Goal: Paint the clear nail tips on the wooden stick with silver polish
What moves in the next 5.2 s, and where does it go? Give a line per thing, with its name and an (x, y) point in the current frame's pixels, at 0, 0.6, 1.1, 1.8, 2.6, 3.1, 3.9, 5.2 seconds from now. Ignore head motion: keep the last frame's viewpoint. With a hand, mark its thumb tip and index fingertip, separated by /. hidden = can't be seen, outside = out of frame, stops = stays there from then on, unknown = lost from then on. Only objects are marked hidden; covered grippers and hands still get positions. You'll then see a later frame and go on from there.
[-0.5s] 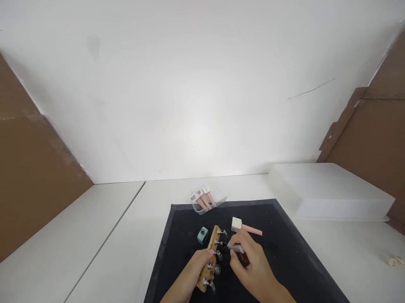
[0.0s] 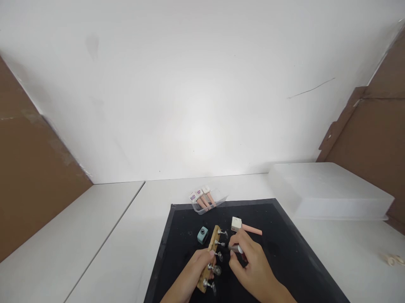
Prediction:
silver nail polish brush cap: (237, 248) (240, 246) (234, 244) (233, 249) (236, 249) (230, 256) (232, 263) (237, 250)
right hand: (235, 252)/(230, 251) (237, 250)/(233, 250) (228, 245)/(229, 244) (229, 251)/(230, 251) (231, 250)/(233, 250) (227, 259)/(227, 260) (230, 267)/(227, 265) (231, 254)/(234, 253)

